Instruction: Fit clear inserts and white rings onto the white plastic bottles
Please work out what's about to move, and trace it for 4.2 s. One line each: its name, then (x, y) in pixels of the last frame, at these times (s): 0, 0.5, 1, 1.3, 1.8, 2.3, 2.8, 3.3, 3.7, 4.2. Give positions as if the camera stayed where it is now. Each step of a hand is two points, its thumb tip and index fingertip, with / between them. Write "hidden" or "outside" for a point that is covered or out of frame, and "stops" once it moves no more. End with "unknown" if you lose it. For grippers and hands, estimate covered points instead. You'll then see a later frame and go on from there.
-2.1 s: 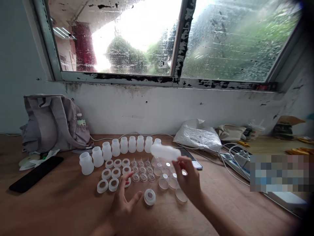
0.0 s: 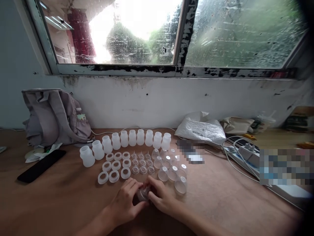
white plastic ring: (142, 194) (114, 180) (97, 167) (95, 169) (94, 172) (92, 174) stops
white plastic ring: (126, 173) (126, 173) (126, 173) (126, 173) (126, 173) (125, 172) (127, 171) (134, 180) (134, 180) (139, 176)
clear nipple insert: (145, 193) (141, 182) (134, 181) (134, 181) (134, 181) (134, 181) (134, 181) (134, 181) (135, 182) (140, 178)
left hand: (146, 202)/(146, 190) (116, 184)/(118, 171) (100, 167)/(98, 160) (99, 168)/(98, 162) (97, 167)/(100, 162) (128, 168)/(127, 169) (129, 177)/(129, 175) (137, 190)/(139, 176) (137, 186)/(138, 178) (136, 175)/(138, 172)
right hand: (152, 193)/(146, 191) (145, 187)/(141, 182) (141, 180)/(139, 173) (145, 177)/(141, 173) (148, 176)/(145, 172) (146, 178)/(143, 173) (142, 184)/(139, 183) (143, 180)/(140, 180) (144, 182)/(139, 180) (144, 180)/(145, 179)

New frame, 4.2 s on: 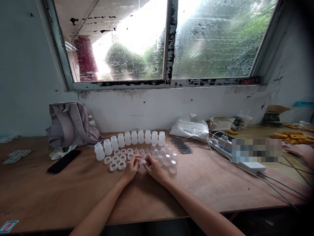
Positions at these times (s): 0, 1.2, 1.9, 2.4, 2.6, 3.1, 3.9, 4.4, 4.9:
white plastic bottle: (100, 152) (100, 152) (100, 152) (109, 150) (113, 149) (135, 156) (137, 160) stops
white plastic ring: (142, 163) (141, 161) (137, 167) (139, 163) (142, 159) (147, 155) (146, 159) stops
clear nipple insert: (142, 163) (141, 160) (140, 166) (142, 163) (145, 159) (150, 156) (150, 159) stops
left hand: (139, 159)/(141, 159) (137, 160)/(140, 157) (121, 150)/(120, 146) unknown
right hand: (145, 164)/(146, 163) (146, 158)/(141, 157) (143, 166)/(142, 164) (146, 165)/(144, 164) (149, 158)/(148, 157) (153, 154)/(152, 155) (152, 154)/(150, 154) (147, 158)/(147, 161) (146, 164)/(146, 159)

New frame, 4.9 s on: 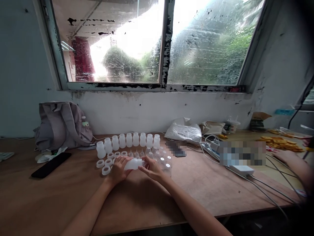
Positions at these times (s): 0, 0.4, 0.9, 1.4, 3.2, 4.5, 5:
white plastic bottle: (132, 165) (133, 163) (130, 160) (133, 162) (135, 170) (90, 152) (91, 152)
white plastic ring: (140, 163) (142, 159) (136, 154) (140, 157) (143, 165) (89, 145) (90, 146)
clear nipple insert: (144, 163) (145, 158) (139, 151) (143, 155) (146, 164) (88, 142) (89, 143)
clear plastic cap: hidden hidden (153, 158) (151, 153) (148, 164) (88, 144) (89, 144)
left hand: (133, 169)/(133, 159) (134, 168)/(133, 158) (132, 166)/(130, 155) (134, 166)/(134, 156) (132, 166)/(137, 164) (95, 154)/(88, 151) (96, 153)/(84, 150)
right hand: (140, 168)/(140, 162) (147, 156)/(147, 158) (149, 157)/(151, 157) (156, 149)/(154, 146) (148, 159)/(147, 163) (139, 162)/(137, 161) (139, 162)/(137, 162)

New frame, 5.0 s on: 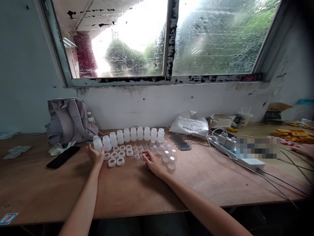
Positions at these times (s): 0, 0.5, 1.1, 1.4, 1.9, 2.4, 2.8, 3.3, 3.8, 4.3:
white plastic ring: (120, 161) (121, 161) (130, 158) (135, 159) (138, 165) (138, 166) (139, 164) (141, 158) stops
clear nipple insert: (143, 156) (143, 156) (141, 160) (140, 163) (139, 165) (138, 165) (139, 162) (142, 157) stops
left hand: (102, 147)/(92, 143) (124, 154)/(120, 159) (134, 160)/(132, 160) (137, 162)/(136, 156) (142, 171)/(142, 164) (143, 173)/(141, 164) (139, 161)/(139, 163) (138, 156)/(141, 154) (139, 164)/(144, 156) (139, 166)/(145, 157)
right hand: (144, 155)/(142, 154) (150, 157)/(149, 150) (141, 165)/(141, 161) (143, 166)/(139, 164) (145, 162)/(138, 158) (146, 160)/(142, 157) (147, 160)/(140, 157) (145, 158)/(145, 157) stops

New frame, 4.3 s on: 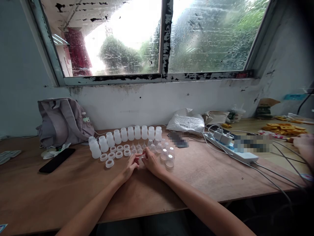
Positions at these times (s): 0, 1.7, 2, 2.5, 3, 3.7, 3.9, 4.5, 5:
white plastic bottle: (104, 144) (102, 143) (103, 143) (135, 159) (133, 157) (134, 156) (133, 156) (133, 154) (134, 157)
white plastic ring: (140, 159) (138, 155) (138, 155) (142, 151) (141, 152) (140, 153) (140, 153) (139, 153) (140, 156)
clear nipple insert: (141, 158) (141, 154) (141, 154) (145, 150) (144, 151) (143, 152) (143, 152) (143, 152) (143, 155)
left hand: (137, 166)/(142, 156) (108, 140)/(105, 138) (108, 139)/(107, 138) (133, 154)/(134, 152) (137, 158)/(132, 149) (132, 158)/(134, 150) (132, 159)/(135, 150) (132, 158)/(134, 149) (134, 159)/(136, 151)
right hand: (145, 159)/(144, 155) (144, 152)/(146, 158) (144, 152)/(146, 157) (148, 149)/(146, 150) unknown

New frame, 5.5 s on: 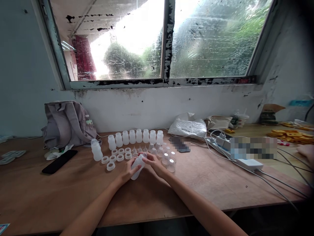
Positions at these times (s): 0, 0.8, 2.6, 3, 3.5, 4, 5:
white plastic bottle: (137, 168) (140, 169) (145, 158) (142, 160) (145, 165) (144, 165) (141, 165)
white plastic ring: (141, 159) (144, 158) (135, 154) (134, 157) (136, 159) stops
clear nipple insert: (143, 156) (145, 155) (132, 152) (131, 155) (133, 156) (133, 157) hidden
left hand: (141, 165)/(142, 159) (140, 163)/(142, 158) (125, 146)/(128, 151) (131, 150)/(132, 154) (132, 152)/(134, 156) (132, 152)/(133, 158) (131, 153)/(133, 159)
right hand: (144, 158)/(141, 156) (147, 155)/(144, 155) (143, 163)/(143, 153) (142, 164)/(143, 157) (145, 157)/(143, 159) (145, 157)/(145, 162) (145, 158)/(145, 164)

